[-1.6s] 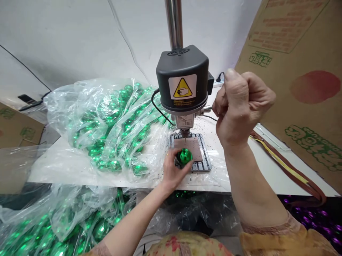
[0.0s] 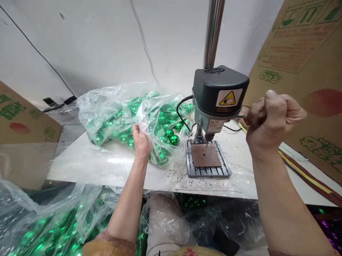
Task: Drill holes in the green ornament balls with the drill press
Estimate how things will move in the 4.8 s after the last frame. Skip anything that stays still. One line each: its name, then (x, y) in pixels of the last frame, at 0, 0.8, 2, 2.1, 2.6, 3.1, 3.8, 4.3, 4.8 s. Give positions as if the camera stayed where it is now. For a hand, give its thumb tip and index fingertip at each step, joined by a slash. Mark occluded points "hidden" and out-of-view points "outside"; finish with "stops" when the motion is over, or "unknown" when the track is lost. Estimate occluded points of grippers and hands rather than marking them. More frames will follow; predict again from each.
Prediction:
shiny green ornament ball: (174, 140) hidden (172, 147) (172, 148) (173, 152) (172, 152) (171, 152) (196, 153) (201, 148)
drill press feed lever: (244, 117) (244, 119) (247, 120) (248, 122) (249, 120) (250, 119) (250, 122) (251, 119) (252, 114)
right hand: (267, 95)/(266, 116) (267, 95)/(267, 119) (282, 90)/(262, 114) (281, 91)/(263, 114) (281, 90)/(261, 113) (283, 90)/(262, 112) (285, 91)/(261, 116) (272, 95)/(260, 121) (273, 96)/(267, 123)

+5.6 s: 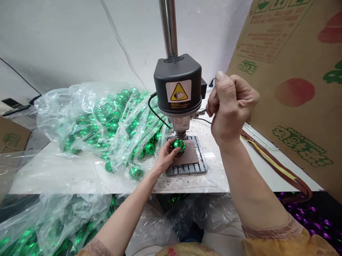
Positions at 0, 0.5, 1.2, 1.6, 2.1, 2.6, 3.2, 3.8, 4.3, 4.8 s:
shiny green ornament ball: (150, 149) (150, 149) (150, 149) (150, 149) (150, 149) (150, 149) (150, 149) (150, 149) (152, 144) (176, 147)
drill press feed lever: (207, 110) (206, 111) (206, 111) (205, 117) (205, 120) (204, 113) (205, 116) (203, 115) (204, 114) (206, 113)
left hand: (181, 147)/(178, 139) (185, 149)/(179, 140) (187, 154)/(181, 143) (187, 154)/(181, 143) (187, 154)/(181, 143) (184, 157)/(176, 148) (191, 215)/(185, 193) (180, 209)/(189, 210) (157, 145)/(156, 140) (177, 146)/(172, 140)
right hand: (219, 69)/(221, 106) (218, 69)/(220, 104) (219, 84)/(224, 114) (219, 110)/(225, 133) (214, 125)/(224, 142) (219, 82)/(225, 110) (222, 81)/(228, 107) (220, 85)/(226, 113) (220, 86)/(223, 115) (218, 83)/(224, 116)

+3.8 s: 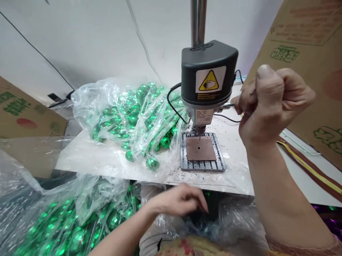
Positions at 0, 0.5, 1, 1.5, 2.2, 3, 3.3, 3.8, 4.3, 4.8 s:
shiny green ornament ball: (165, 143) (168, 137) (193, 141) (199, 141) (200, 145) (200, 145) (200, 145) (200, 144) (197, 149) hidden
drill press feed lever: (234, 105) (235, 104) (239, 103) (241, 102) (240, 100) (236, 109) (235, 110) (235, 112) (238, 102) (236, 102)
left hand: (196, 201)/(205, 204) (173, 138)/(172, 133) (194, 140)/(189, 134) (202, 145)/(196, 134) (204, 150)/(198, 138) (204, 150)/(198, 138) (204, 150)/(198, 138) (203, 150)/(198, 138) (203, 155)/(197, 145) (175, 148)/(182, 142)
right hand: (262, 70)/(264, 103) (261, 70)/(260, 105) (261, 67)/(262, 107) (262, 69)/(265, 106) (260, 56)/(262, 95) (256, 98)/(258, 128) (250, 107)/(257, 131) (244, 117)/(253, 137) (257, 75)/(260, 110) (260, 76)/(261, 110)

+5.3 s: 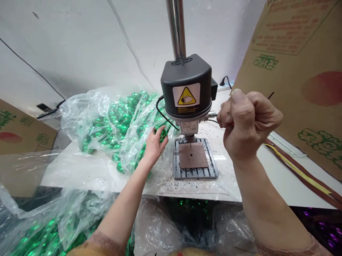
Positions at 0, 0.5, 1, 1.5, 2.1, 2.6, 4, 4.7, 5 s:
shiny green ornament ball: (162, 133) (182, 147) (189, 150) (192, 151) (192, 151) (192, 152) (193, 153) hidden hidden
drill press feed lever: (218, 115) (219, 114) (221, 115) (221, 115) (218, 121) (218, 123) (217, 110) stops
left hand: (168, 138)/(167, 129) (182, 146)/(179, 139) (190, 151)/(187, 143) (196, 155)/(190, 145) (196, 155)/(190, 146) (195, 155)/(190, 145) (195, 157)/(190, 146) (190, 196)/(197, 188) (161, 144)/(167, 140)
right hand: (233, 92)/(237, 125) (235, 93)/(238, 125) (234, 92)/(238, 124) (234, 91)/(239, 124) (230, 118)/(239, 141) (227, 127)/(237, 146) (226, 58)/(231, 97) (228, 59)/(229, 96) (228, 61)/(231, 97)

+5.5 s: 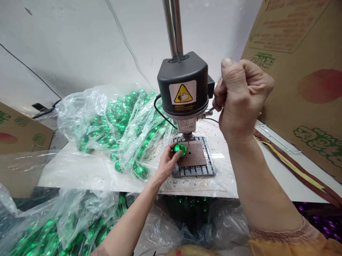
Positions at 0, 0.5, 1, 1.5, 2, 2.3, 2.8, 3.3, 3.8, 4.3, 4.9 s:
shiny green ornament ball: (180, 150) (187, 149) (189, 150) (191, 149) (190, 149) (190, 149) (189, 149) (188, 151) (193, 212) hidden hidden
drill press feed lever: (214, 107) (216, 107) (215, 108) (215, 107) (214, 116) (214, 118) (214, 120) (214, 116) (211, 112) (209, 115) (211, 113)
left hand: (180, 150)/(178, 143) (188, 153)/(183, 143) (191, 155)/(186, 143) (194, 155)/(188, 142) (194, 155)/(188, 143) (194, 155)/(188, 143) (193, 155)/(188, 143) (194, 154)/(188, 143) (209, 228)/(204, 200) (141, 170)/(134, 173) (133, 168)/(123, 165)
right hand: (223, 52)/(227, 94) (226, 47)/(228, 94) (223, 53)/(226, 94) (224, 62)/(227, 97) (230, 105)/(234, 134) (226, 114)/(236, 139) (221, 126)/(233, 145) (227, 104)/(232, 133) (228, 81)/(232, 114) (231, 83)/(232, 116) (230, 88)/(232, 120)

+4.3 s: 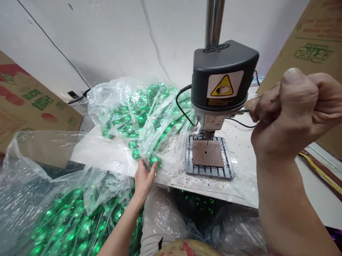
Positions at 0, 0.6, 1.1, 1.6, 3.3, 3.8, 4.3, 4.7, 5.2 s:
shiny green ornament ball: hidden (167, 139) (165, 133) (191, 142) hidden hidden hidden hidden hidden
drill press feed lever: (247, 110) (251, 109) (253, 109) (255, 108) (268, 103) (280, 106) (295, 109) (267, 113) (253, 114)
left hand: (156, 160)/(149, 162) (150, 157)/(141, 153) (165, 141)/(170, 135) (186, 138)/(188, 133) unknown
right hand: (290, 73)/(280, 113) (285, 79)/(278, 118) (282, 82)/(277, 119) (284, 80)/(278, 120) (257, 82)/(259, 107) unknown

